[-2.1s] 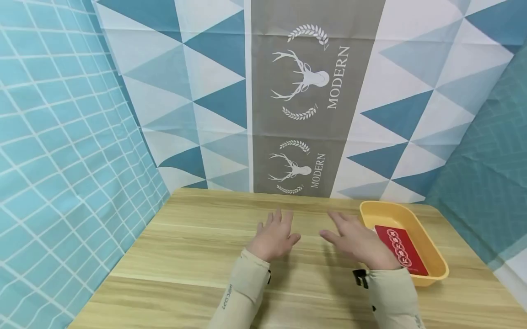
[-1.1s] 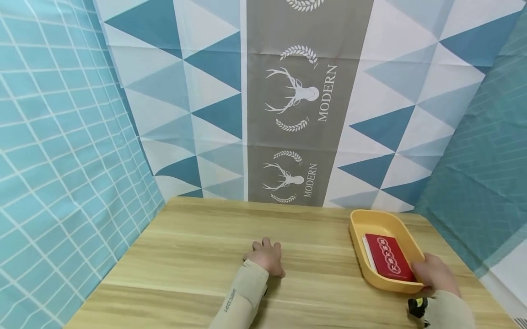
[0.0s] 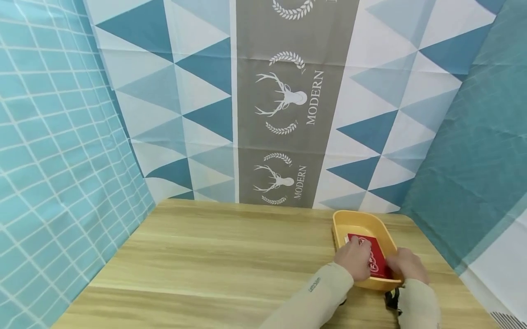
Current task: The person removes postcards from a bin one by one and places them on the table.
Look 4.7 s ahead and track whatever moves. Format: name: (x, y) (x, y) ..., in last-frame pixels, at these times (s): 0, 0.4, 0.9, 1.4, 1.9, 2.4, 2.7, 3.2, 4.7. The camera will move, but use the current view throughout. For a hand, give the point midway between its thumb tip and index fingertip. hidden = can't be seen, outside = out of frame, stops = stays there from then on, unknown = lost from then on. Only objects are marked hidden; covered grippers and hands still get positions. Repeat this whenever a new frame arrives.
red postcard with circled white characters: (372, 256) (372, 256) (371, 256) (372, 257) (371, 257) (370, 256) (370, 256) (370, 253) (303, 251)
left hand: (366, 262) (366, 272) stops

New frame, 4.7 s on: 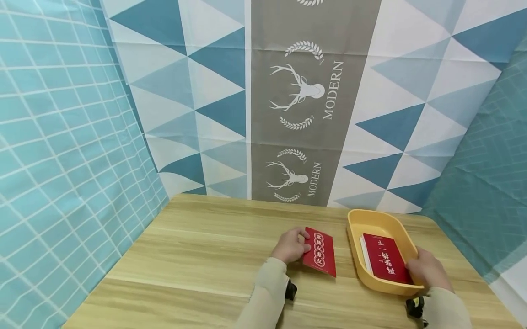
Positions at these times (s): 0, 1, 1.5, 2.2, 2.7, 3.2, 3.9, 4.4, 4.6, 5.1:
left hand: (307, 246) (305, 253) (307, 256) (306, 256) (307, 255) (307, 254) (308, 251) (310, 249) (314, 247) (373, 277)

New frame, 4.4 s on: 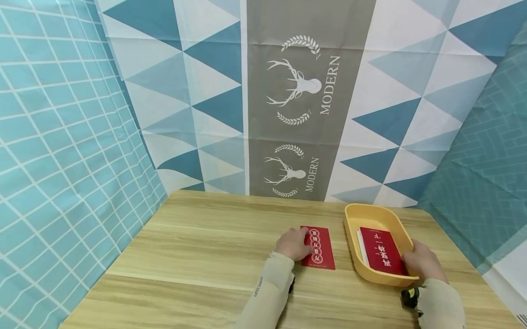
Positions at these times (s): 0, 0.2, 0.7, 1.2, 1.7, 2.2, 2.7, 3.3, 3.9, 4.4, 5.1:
red postcard with one column of white text: (382, 250) (382, 250) (382, 250) (382, 250) (382, 250) (384, 251) (384, 251) (384, 250) (383, 249) (386, 246) (391, 239)
left hand: (307, 243) (312, 241) (368, 269) (387, 271) (382, 266) (381, 266) (380, 265) (386, 270) (389, 266) (380, 255) (382, 244)

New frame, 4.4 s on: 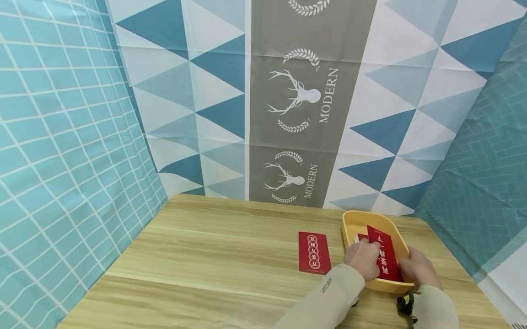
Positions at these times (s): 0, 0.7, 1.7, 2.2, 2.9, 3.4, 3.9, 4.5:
red postcard with one column of white text: (383, 253) (387, 246) (327, 224) (302, 226) (299, 244) (304, 247) stops
left hand: (376, 262) (379, 251) (312, 219) (285, 216) (290, 237) (295, 243) stops

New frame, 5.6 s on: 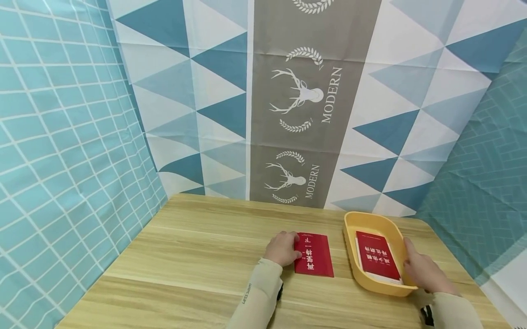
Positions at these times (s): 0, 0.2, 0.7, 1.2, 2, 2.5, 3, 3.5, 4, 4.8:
red postcard with two rows of white text: (376, 254) (376, 254) (376, 254) (376, 254) (376, 254) (376, 254) (379, 256) (384, 262) (385, 257) (355, 230)
left hand: (296, 250) (297, 253) (295, 252) (298, 249) (383, 266) (374, 268) (374, 272) (376, 276) (382, 271) (348, 236)

